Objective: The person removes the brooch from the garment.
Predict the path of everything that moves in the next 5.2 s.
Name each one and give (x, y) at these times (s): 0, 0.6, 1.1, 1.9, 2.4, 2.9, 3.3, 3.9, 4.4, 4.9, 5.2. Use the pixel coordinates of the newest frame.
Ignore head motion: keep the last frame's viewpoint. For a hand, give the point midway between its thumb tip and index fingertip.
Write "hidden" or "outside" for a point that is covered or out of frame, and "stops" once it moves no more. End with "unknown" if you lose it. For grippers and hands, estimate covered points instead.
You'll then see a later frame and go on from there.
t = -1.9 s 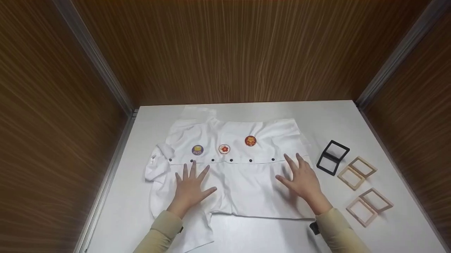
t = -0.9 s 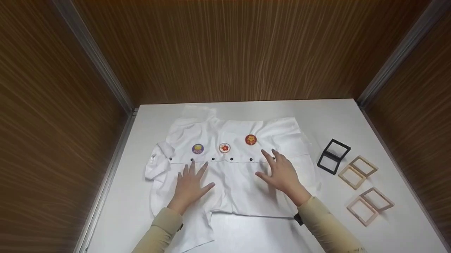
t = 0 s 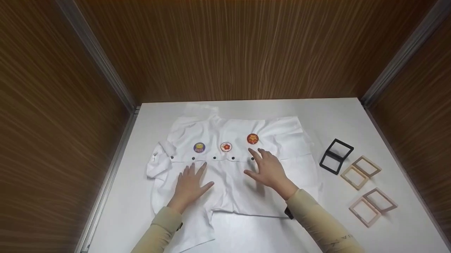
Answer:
right hand: (251, 158) (243, 158) (239, 158) (232, 159) (230, 157) (225, 154) (223, 152) (221, 149) (219, 147) (215, 146) (213, 148)

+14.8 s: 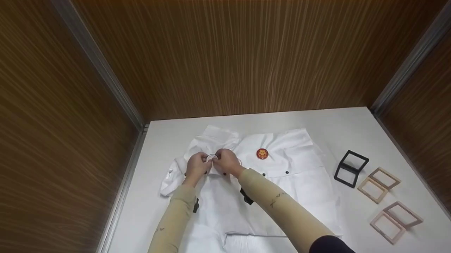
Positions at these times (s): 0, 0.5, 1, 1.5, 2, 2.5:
right hand: (219, 158) (219, 157) (220, 156) (221, 154) (223, 151) (224, 149)

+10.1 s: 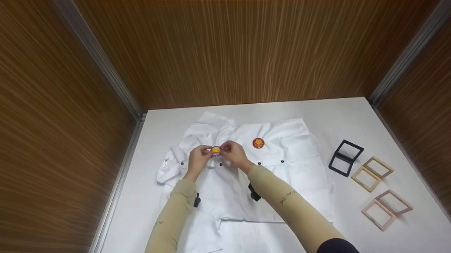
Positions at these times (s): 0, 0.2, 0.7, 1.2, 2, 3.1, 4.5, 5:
round purple and yellow brooch: (216, 150) (216, 151) (217, 151) (217, 151) (220, 152) (232, 152) (247, 151) (254, 152)
left hand: (216, 149) (216, 149) (217, 149) (217, 149) (219, 148) (227, 148) (236, 150) (239, 150)
right hand: (224, 149) (225, 148) (225, 149) (226, 149) (228, 149) (240, 149) (256, 149) (263, 149)

